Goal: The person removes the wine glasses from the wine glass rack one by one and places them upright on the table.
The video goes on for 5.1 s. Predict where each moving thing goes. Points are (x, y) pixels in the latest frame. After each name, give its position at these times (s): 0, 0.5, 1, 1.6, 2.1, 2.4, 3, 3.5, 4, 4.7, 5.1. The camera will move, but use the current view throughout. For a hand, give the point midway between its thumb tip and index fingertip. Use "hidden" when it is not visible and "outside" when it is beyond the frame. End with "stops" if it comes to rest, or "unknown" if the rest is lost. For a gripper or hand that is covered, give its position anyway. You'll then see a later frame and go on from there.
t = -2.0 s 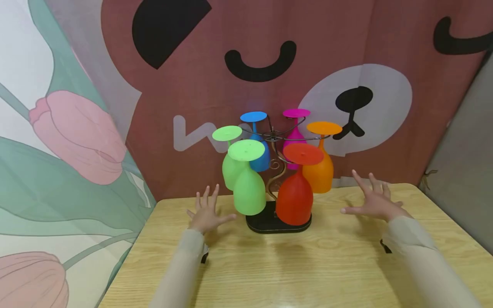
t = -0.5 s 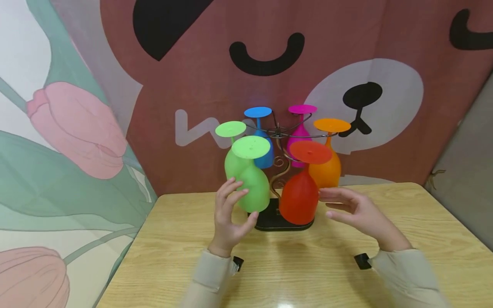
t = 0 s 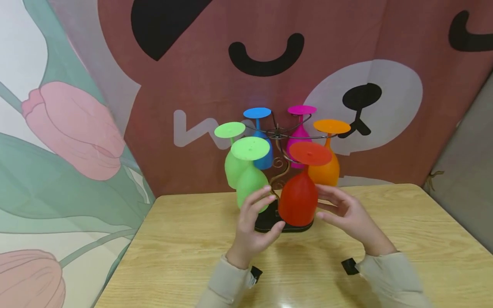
red plastic wine glass: (300, 191) (300, 191) (299, 192) (299, 192) (298, 192) (298, 192) (296, 190) (296, 190) (298, 194) (301, 202) (300, 206)
left hand: (281, 211) (291, 210) (292, 208) (293, 210) (290, 211) (290, 210) (289, 206) (291, 207) (293, 209) (287, 206) (286, 209)

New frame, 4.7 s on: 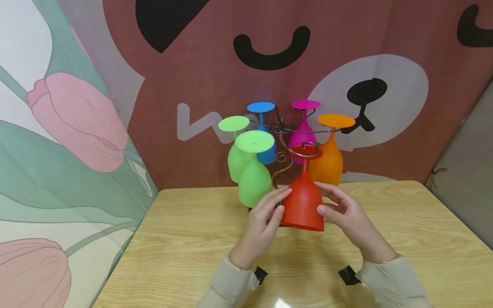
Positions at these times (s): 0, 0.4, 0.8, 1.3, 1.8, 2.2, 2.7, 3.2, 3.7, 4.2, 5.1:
red plastic wine glass: (303, 197) (303, 201) (304, 210) (307, 211) (306, 209) (302, 210) (300, 214) (297, 219) (292, 223) (293, 225) (271, 237)
left hand: (290, 200) (290, 203) (295, 207) (297, 210) (299, 211) (298, 213) (297, 216) (295, 217) (293, 219) (294, 223) (272, 233)
right hand: (317, 194) (316, 195) (316, 194) (318, 195) (315, 198) (311, 200) (307, 203) (308, 204) (307, 208) (312, 206) (312, 205)

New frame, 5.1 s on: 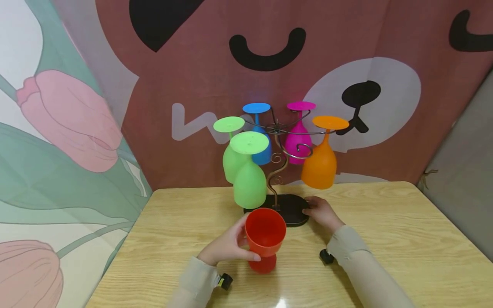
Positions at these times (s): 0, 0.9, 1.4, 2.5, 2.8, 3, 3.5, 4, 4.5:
red plastic wine glass: (265, 238) (201, 206) (202, 191) (203, 181) stops
left hand: (266, 234) (204, 207) (203, 187) (203, 178) (202, 178) (202, 178) (202, 178) (200, 179) (197, 180)

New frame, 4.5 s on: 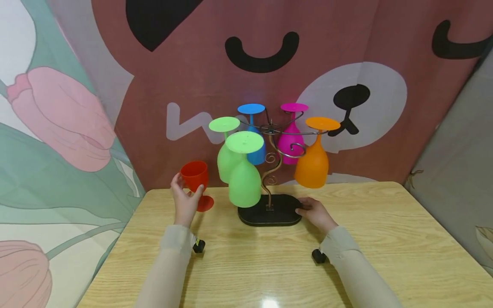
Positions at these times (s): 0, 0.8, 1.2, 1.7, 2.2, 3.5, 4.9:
left hand: (192, 180) (199, 179) (222, 182) (235, 185) (237, 188) (233, 189) (241, 188)
right hand: (300, 206) (294, 202) (280, 191) (267, 187) (263, 188) (261, 190) (266, 192)

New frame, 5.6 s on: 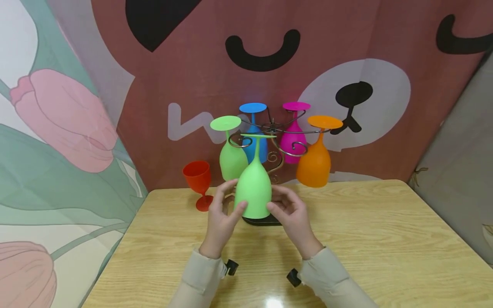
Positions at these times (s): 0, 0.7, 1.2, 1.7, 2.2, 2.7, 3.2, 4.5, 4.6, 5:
green plastic wine glass: (253, 184) (256, 181) (259, 180) (264, 188) (273, 197) (276, 207) (277, 208) (273, 227) stops
left hand: (245, 191) (245, 190) (245, 190) (246, 195) (256, 207) (263, 214) (263, 212) (274, 229) stops
right hand: (271, 196) (274, 194) (278, 191) (283, 192) (291, 197) (295, 204) (293, 203) (286, 214) (286, 213) (288, 207)

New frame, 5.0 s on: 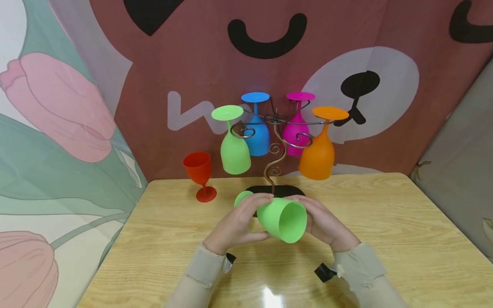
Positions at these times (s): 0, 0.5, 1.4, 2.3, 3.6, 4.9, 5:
green plastic wine glass: (277, 217) (274, 210) (256, 206) (208, 193) (195, 193) stops
left hand: (274, 219) (272, 212) (255, 202) (207, 189) (193, 190) stops
right hand: (291, 200) (293, 199) (275, 202) (303, 197) (307, 201) stops

